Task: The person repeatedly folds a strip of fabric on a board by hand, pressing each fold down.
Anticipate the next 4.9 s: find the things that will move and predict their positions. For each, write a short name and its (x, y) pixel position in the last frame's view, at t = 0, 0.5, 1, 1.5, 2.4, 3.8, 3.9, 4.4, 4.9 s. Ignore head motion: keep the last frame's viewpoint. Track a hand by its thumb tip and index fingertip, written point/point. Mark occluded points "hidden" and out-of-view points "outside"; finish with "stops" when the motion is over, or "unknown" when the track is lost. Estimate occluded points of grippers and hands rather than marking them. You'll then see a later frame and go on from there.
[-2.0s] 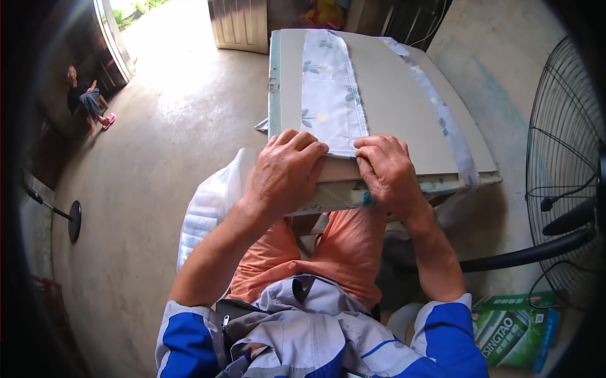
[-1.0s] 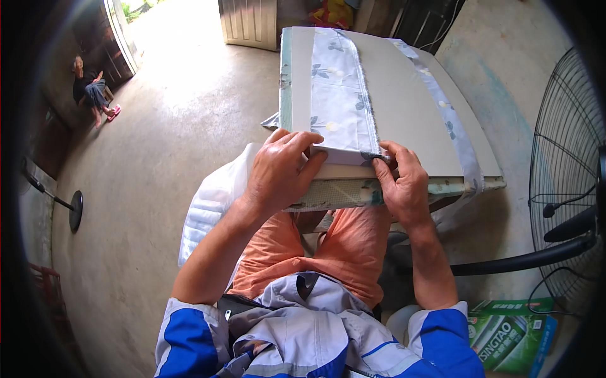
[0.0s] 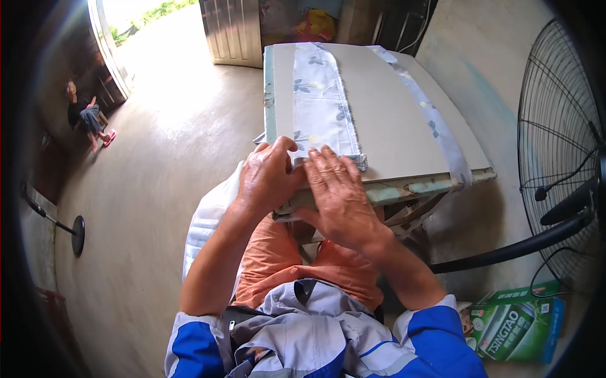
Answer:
left hand: (304, 168)/(292, 151) (303, 164)/(292, 139) (369, 209)/(342, 155) (331, 192)/(313, 157) (308, 165)/(310, 158) (304, 168)/(295, 149) (303, 167)/(292, 148) (304, 169)/(294, 149) (345, 188)/(339, 149)
right hand: (294, 211)/(308, 160) (330, 219)/(348, 158) (344, 202)/(350, 159) (335, 208)/(348, 161) (352, 165)/(349, 156) (356, 168)/(366, 147) (360, 169)/(369, 146) (297, 220)/(320, 159) (333, 214)/(351, 164)

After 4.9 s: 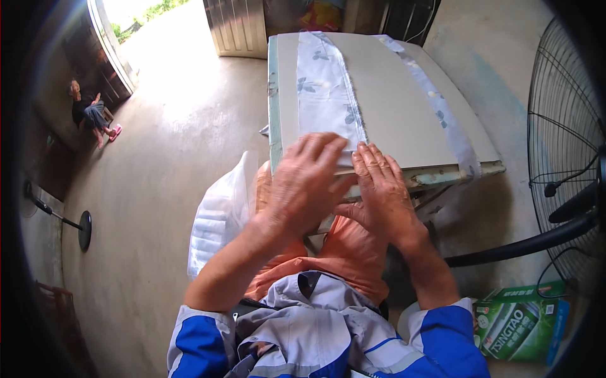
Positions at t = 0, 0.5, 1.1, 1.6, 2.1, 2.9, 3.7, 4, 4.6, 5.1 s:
left hand: (350, 179)/(344, 139) (344, 196)/(323, 150) (331, 175)/(324, 155) (327, 167)/(324, 149) (319, 168)/(321, 162) (312, 153)/(303, 138) (311, 154)/(298, 133) (311, 156)/(299, 136) (382, 194)/(359, 144) (342, 186)/(322, 146)
right hand: (339, 206)/(357, 154) (336, 208)/(357, 152) (361, 169)/(359, 154) (360, 160)/(361, 151) (366, 170)/(363, 154) (363, 153)/(371, 133) (314, 188)/(327, 143) (314, 209)/(337, 146) (348, 189)/(353, 146) (341, 202)/(356, 148)

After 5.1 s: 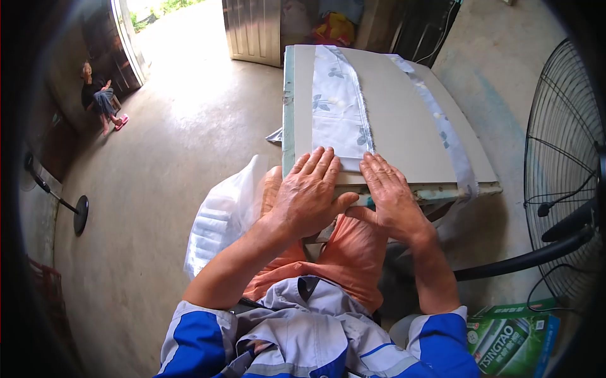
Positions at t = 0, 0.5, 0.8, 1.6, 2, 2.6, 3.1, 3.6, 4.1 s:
wide pale floral fabric strip: (339, 105) (337, 106) (337, 105) (337, 110) (336, 110) (337, 106) (342, 108) (336, 107) (320, 107)
left hand: (350, 195)/(334, 156) (342, 174)/(336, 160) (333, 165)/(334, 157) (327, 168)/(324, 157) (328, 164)/(318, 146) (325, 164)/(314, 142) (324, 166)/(315, 140) (374, 205)/(355, 158) (354, 193)/(331, 157)
right hand: (347, 210)/(365, 161) (366, 171)/(365, 160) (368, 165)/(368, 155) (373, 172)/(378, 155) (370, 168)/(381, 147) (345, 183)/(358, 148) (342, 218)/(365, 162) (351, 209)/(364, 162) (350, 204)/(363, 163)

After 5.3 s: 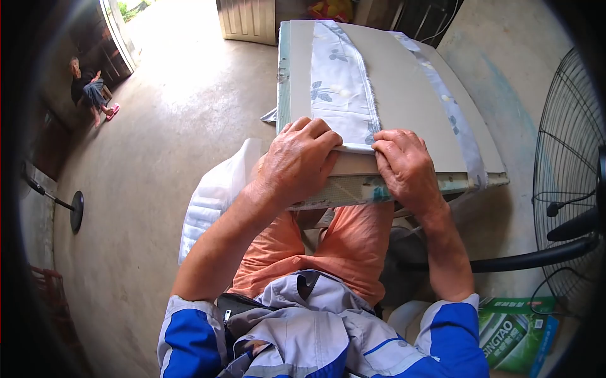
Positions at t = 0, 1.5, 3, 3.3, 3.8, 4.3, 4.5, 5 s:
left hand: (334, 155)/(335, 144) (327, 141)/(312, 119) (350, 177)/(329, 134) (348, 167)/(333, 141) (330, 147)/(329, 135) (328, 159)/(329, 151) (326, 155)/(324, 143) (326, 145)/(316, 128)
right hand: (378, 155)/(377, 144) (375, 144)/(392, 121) (353, 189)/(368, 141) (371, 159)/(370, 140) (372, 145)/(371, 134) (380, 163)/(376, 148) (381, 159)/(380, 142) (376, 147)/(385, 128)

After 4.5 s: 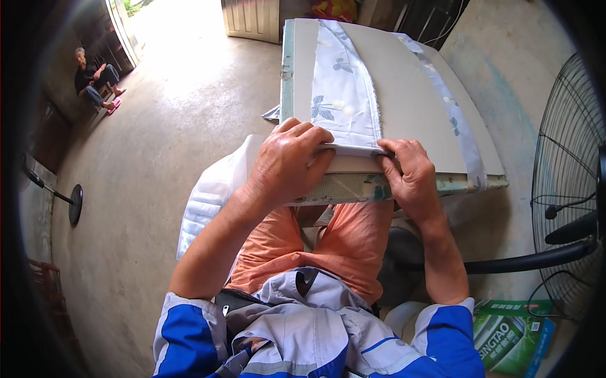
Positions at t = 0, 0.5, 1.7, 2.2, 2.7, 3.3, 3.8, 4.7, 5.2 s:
left hand: (328, 153)/(327, 141) (328, 143)/(319, 127) (326, 145)/(310, 119) (395, 194)/(375, 136) (352, 178)/(336, 135) (338, 153)/(334, 139) (328, 151)/(333, 141) (326, 143)/(312, 123) (324, 145)/(310, 122)
right hand: (382, 158)/(381, 141) (377, 146)/(387, 128) (341, 200)/(368, 139) (355, 187)/(363, 141) (349, 195)/(367, 142) (370, 149)/(371, 141) (378, 155)/(374, 138) (373, 147)/(383, 126) (338, 189)/(354, 139)

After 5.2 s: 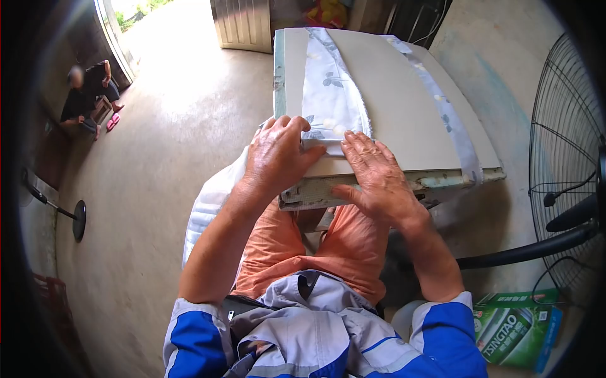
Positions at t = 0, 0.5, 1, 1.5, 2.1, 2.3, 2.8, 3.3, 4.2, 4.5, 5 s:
wide pale floral fabric strip: (331, 91) (327, 86) (327, 91) (330, 91) (341, 82) (343, 69) outside outside (328, 71) (317, 73) (323, 78)
left hand: (317, 150)/(302, 129) (351, 170)/(344, 137) (356, 160)/(341, 146) (350, 156)/(342, 146) (345, 140)/(343, 133) (333, 100)/(327, 98) outside outside (321, 125)/(332, 115) (321, 136)/(328, 126) (321, 136)/(324, 122)
right hand: (332, 191)/(345, 142) (340, 194)/(353, 141) (361, 108)/(373, 93) (364, 111)/(367, 92) (371, 142)/(370, 124) (388, 135)/(389, 113) (392, 149)/(394, 129) (395, 149)/(394, 131) (388, 140)/(385, 122) (347, 108)/(342, 102) (342, 56)/(344, 55)

